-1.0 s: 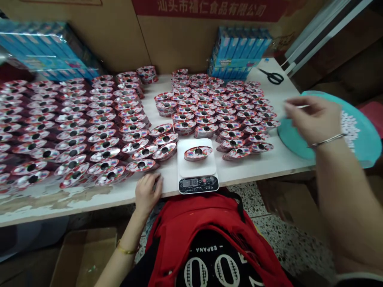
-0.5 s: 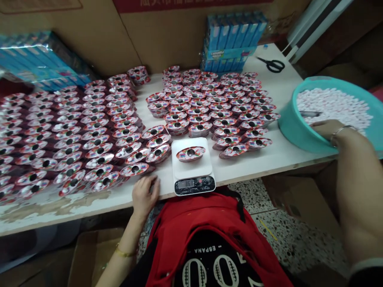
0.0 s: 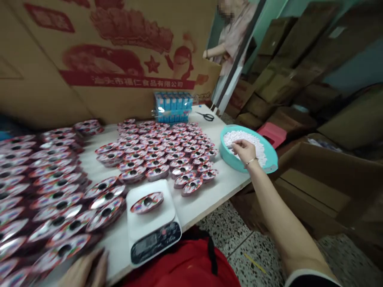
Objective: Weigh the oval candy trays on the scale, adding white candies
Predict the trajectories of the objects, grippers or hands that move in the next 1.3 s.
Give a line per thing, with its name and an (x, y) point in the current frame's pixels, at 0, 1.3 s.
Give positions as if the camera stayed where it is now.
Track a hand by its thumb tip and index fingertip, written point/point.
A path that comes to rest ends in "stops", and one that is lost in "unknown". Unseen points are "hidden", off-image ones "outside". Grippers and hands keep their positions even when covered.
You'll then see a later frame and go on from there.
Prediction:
oval candy tray: (147, 203) (155, 202)
left hand: (108, 255)/(107, 247) (157, 209)/(157, 193)
right hand: (230, 144)/(231, 144) (202, 204)/(200, 203)

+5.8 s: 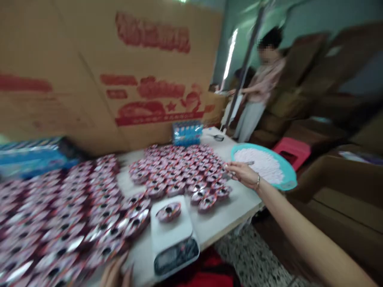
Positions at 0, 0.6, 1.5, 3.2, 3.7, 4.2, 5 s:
right hand: (223, 168)/(223, 170) (169, 212)/(165, 211) (165, 209)/(168, 210) unknown

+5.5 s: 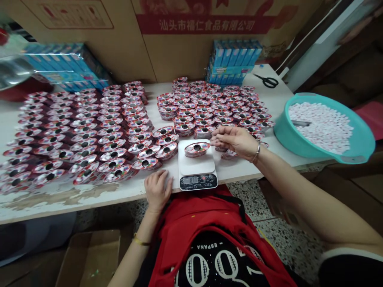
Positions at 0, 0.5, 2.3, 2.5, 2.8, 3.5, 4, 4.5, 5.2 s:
oval candy tray: (163, 132) (163, 132) (203, 147) (203, 148) (198, 149) stops
left hand: (171, 178)/(168, 172) (198, 163)/(193, 142) (213, 124)/(214, 125) (204, 142)/(203, 143) (187, 145)/(187, 141) (177, 178)/(179, 175) (175, 182)/(178, 178) (176, 181)/(178, 176) (175, 179)/(177, 175)

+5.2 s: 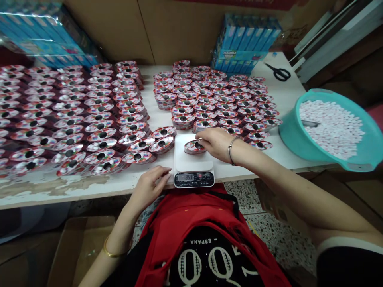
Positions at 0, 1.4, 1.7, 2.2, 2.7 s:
right hand: (201, 140)/(196, 144) (195, 131)/(201, 131) (205, 134)/(206, 136) (193, 138)/(196, 141) (211, 148)/(209, 147)

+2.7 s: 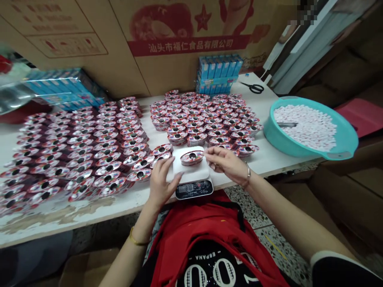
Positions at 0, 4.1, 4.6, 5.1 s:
oval candy tray: (162, 150) (162, 150) (162, 150) (199, 157)
right hand: (204, 156)/(203, 156) (305, 114)/(300, 119) (207, 146)/(206, 144) (203, 149)/(201, 148)

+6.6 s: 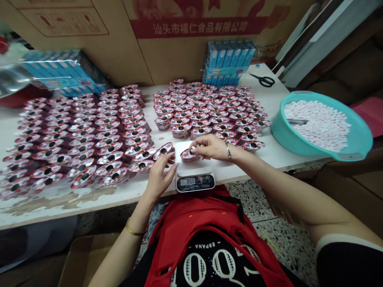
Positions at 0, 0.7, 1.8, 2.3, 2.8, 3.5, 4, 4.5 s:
oval candy tray: (190, 155) (190, 155) (190, 155) (162, 115) hidden hidden hidden hidden
handful of white candies: hidden hidden hidden (243, 169) (239, 174) (234, 179) (229, 177) (220, 175)
left hand: (177, 163)/(176, 152) (176, 163)/(175, 153) (182, 160)/(180, 148) (158, 125)/(157, 120) unknown
right hand: (192, 150)/(191, 151) (197, 143)/(192, 142) (195, 139)/(196, 142) (232, 156)/(228, 164) unknown

